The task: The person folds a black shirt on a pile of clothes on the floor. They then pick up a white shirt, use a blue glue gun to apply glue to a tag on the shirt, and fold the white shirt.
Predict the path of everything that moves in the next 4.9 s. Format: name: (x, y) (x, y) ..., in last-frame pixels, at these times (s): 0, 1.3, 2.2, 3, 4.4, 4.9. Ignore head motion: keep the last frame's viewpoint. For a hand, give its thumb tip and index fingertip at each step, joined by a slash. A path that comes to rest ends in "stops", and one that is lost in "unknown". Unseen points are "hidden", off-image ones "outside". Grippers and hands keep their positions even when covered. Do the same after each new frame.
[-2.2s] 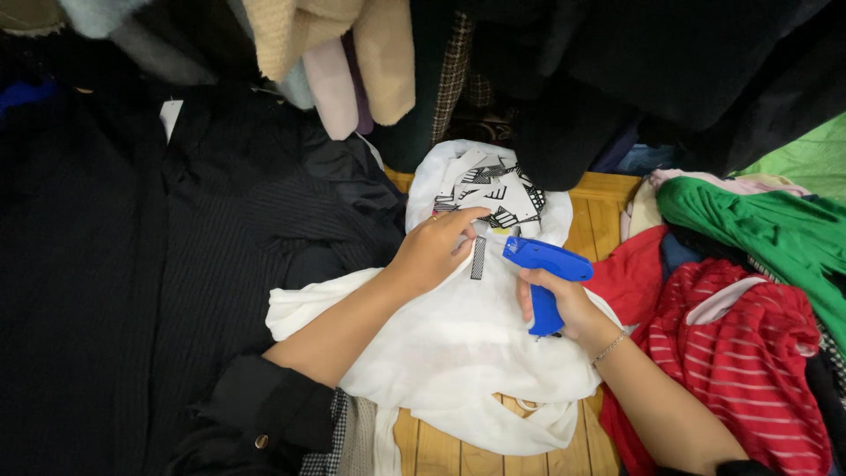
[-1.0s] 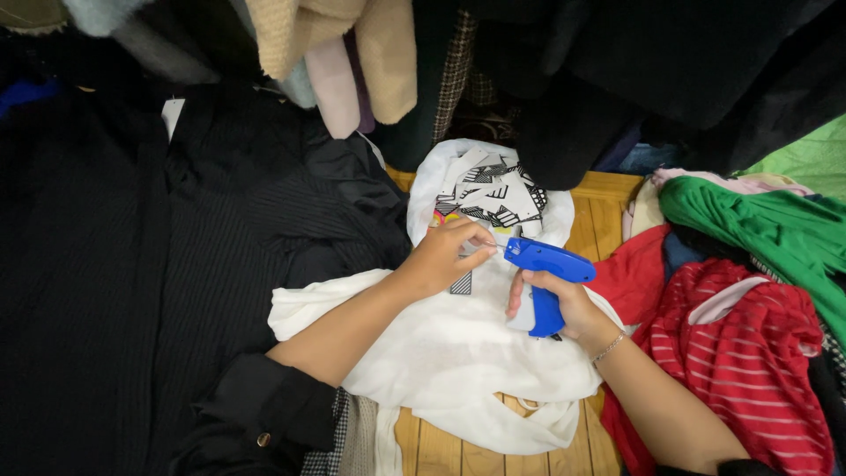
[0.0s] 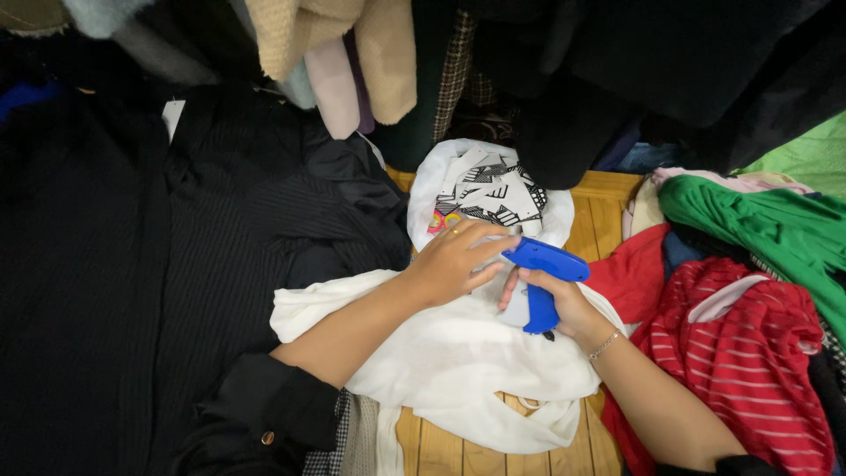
blue tagging gun: (542, 268) (538, 273) (547, 290) (546, 294) (524, 304) (486, 198)
left hand: (501, 262)/(515, 240) (501, 261)/(497, 265) (509, 274)/(498, 279) (507, 270)/(504, 274) (509, 272)/(521, 273) (472, 220)/(455, 195)
right hand: (519, 271)/(508, 287) (508, 274)/(505, 285) (519, 282)/(525, 280) (516, 278)/(527, 270) (496, 293)/(507, 271) (522, 259)/(548, 220)

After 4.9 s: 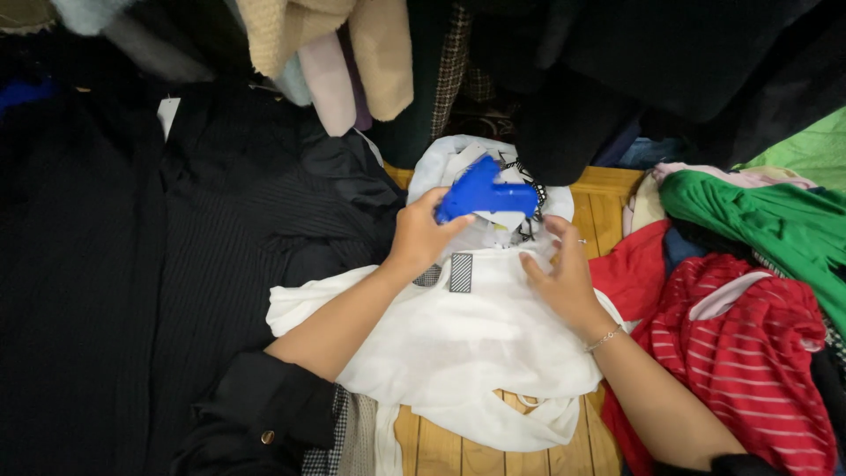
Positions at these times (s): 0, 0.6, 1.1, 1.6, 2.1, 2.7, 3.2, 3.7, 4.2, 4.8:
blue tagging gun: (485, 196) (481, 200) (502, 205) (502, 201) (499, 206) (494, 207) (493, 210) (461, 186) (463, 195) (466, 238)
left hand: (472, 218)/(454, 192) (463, 207)/(460, 217) (476, 212)/(476, 222) (478, 209)/(481, 218) (478, 212)/(479, 219) (475, 212)/(473, 219) (477, 216)/(474, 226) (453, 195)/(441, 196) (451, 199)/(446, 194) (456, 234)/(452, 230)
right hand: (522, 257)/(548, 217) (521, 255)/(533, 232) (516, 263)/(519, 258) (521, 264)/(523, 263) (523, 260)/(525, 257) (522, 258)/(529, 259) (523, 259)/(528, 260) (527, 258)/(533, 262) (555, 244)/(556, 247) (576, 262)/(575, 253)

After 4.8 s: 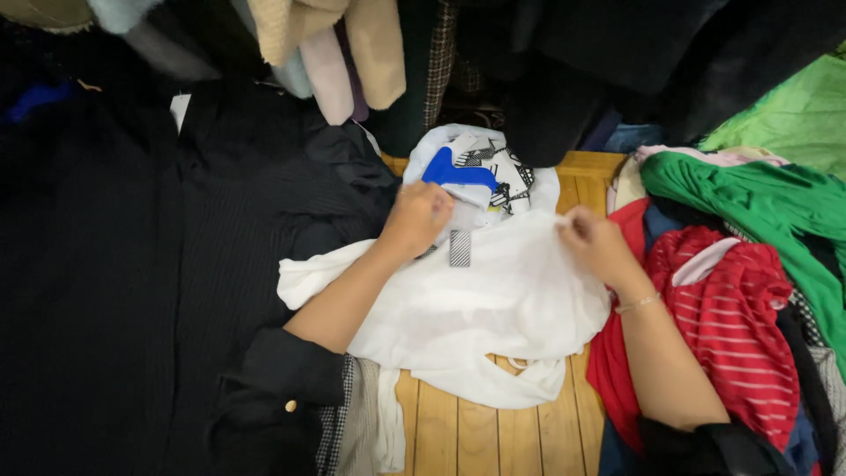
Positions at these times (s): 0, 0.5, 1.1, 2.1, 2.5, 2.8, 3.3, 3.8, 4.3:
white long-sleeved shirt: (463, 304) (467, 298) (469, 264) (482, 256) (500, 296) (511, 274) (499, 269) (510, 242) (529, 235)
striped paper tag: (459, 249) (472, 231) (472, 193) hidden hidden hidden hidden hidden hidden
left hand: (452, 208)/(448, 205) (435, 239)/(441, 225) (369, 172)/(362, 166) (377, 150)/(390, 133) (496, 261)/(520, 247) (479, 272)/(482, 245) (455, 229)/(463, 227) (436, 229)/(452, 205) (406, 224)/(399, 230)
right hand: (563, 231)/(563, 223) (595, 229)/(585, 209) (609, 215)/(617, 210) (613, 206)/(627, 198) (505, 261)/(501, 237) (565, 211)/(567, 207) (564, 208)/(562, 208) (607, 187)/(606, 189) (627, 180)/(633, 178)

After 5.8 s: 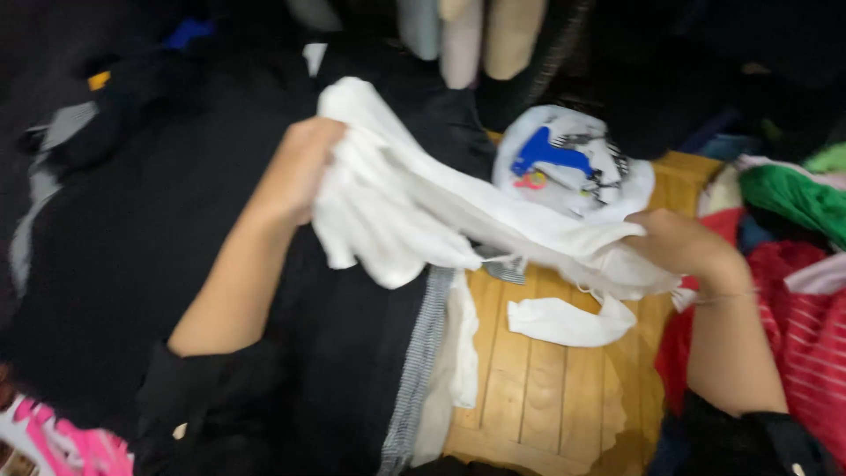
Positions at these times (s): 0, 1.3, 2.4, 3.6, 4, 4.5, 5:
white long-sleeved shirt: (443, 212) (350, 211) (342, 128) (331, 114) (342, 121) (324, 111) (324, 116)
striped paper tag: hidden (295, 160) (285, 46) (300, 56) stops
left hand: (343, 130)/(348, 144) (183, 157)/(181, 153) (236, 64)/(224, 26) (420, 191)/(421, 184) (449, 203)/(440, 196) (322, 132)/(324, 128) (301, 124)/(295, 118)
right hand: (625, 240)/(618, 239) (419, 108)/(424, 104) (400, 65)/(435, 29) (439, 100)/(436, 88) (485, 191)/(480, 181) (394, 185)/(397, 165) (403, 187)/(400, 173)

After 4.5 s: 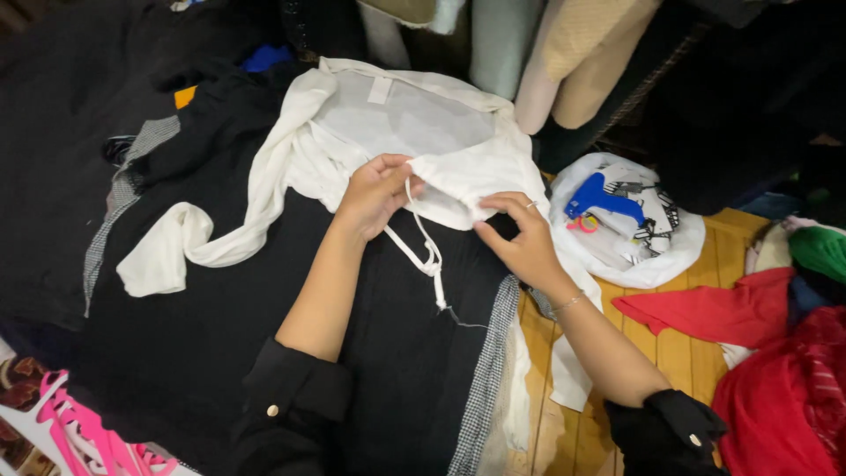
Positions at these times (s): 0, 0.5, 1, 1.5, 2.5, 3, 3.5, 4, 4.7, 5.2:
white long-sleeved shirt: (416, 148) (410, 151) (406, 148) (413, 147) (396, 157) (393, 148) (397, 147) (397, 151) stops
left hand: (410, 166)/(409, 162) (385, 155)/(379, 150) (372, 158)/(369, 153) (381, 155)/(383, 147) (330, 159)/(412, 163) (377, 236)/(368, 196) (350, 181)/(360, 180) (330, 158)/(335, 151) (291, 169)/(294, 154) (159, 183)/(142, 129)
right hand: (477, 223)/(482, 204) (479, 223)/(481, 211) (493, 233)/(495, 221) (575, 323)/(596, 298) (412, 270)/(386, 273) (510, 142)/(496, 129) (520, 128)/(515, 119) (525, 96)/(517, 92) (501, 123)/(504, 118) (506, 123)/(508, 120)

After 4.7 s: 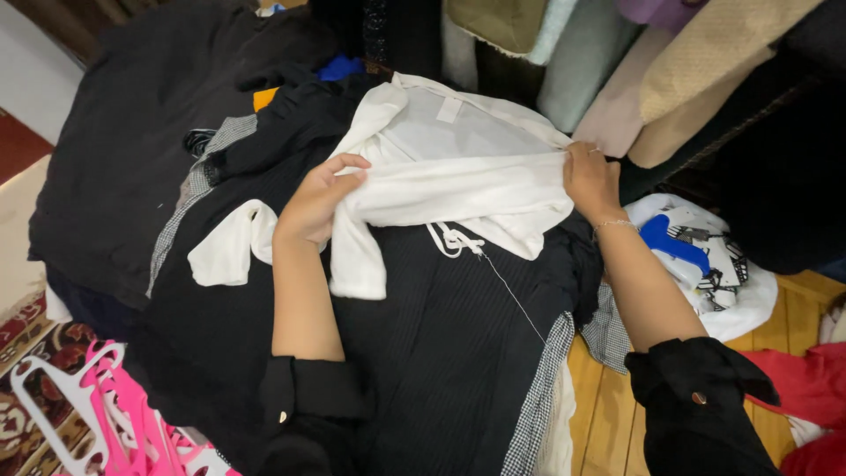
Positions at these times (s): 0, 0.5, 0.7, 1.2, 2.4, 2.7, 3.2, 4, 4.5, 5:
white long-sleeved shirt: (456, 172) (458, 174) (456, 171) (444, 184) (454, 176) (451, 171) (444, 170) (435, 183) (433, 183) (427, 178)
left hand: (362, 179)/(365, 165) (245, 181)/(236, 129) (224, 176)/(222, 160) (227, 276)/(223, 219) (377, 203)/(386, 228) (318, 179)/(321, 175) (338, 201)/(328, 172) (306, 188)/(304, 167) (303, 189)/(304, 169) (304, 179)/(296, 161)
right hand: (567, 155)/(570, 150) (571, 154)/(573, 151) (570, 154)/(573, 151) (564, 154)/(570, 151) (440, 206)/(435, 187) (439, 216)/(431, 202) (411, 193)/(421, 207) (415, 122)/(420, 120) (388, 135)/(386, 125) (375, 100)/(379, 73)

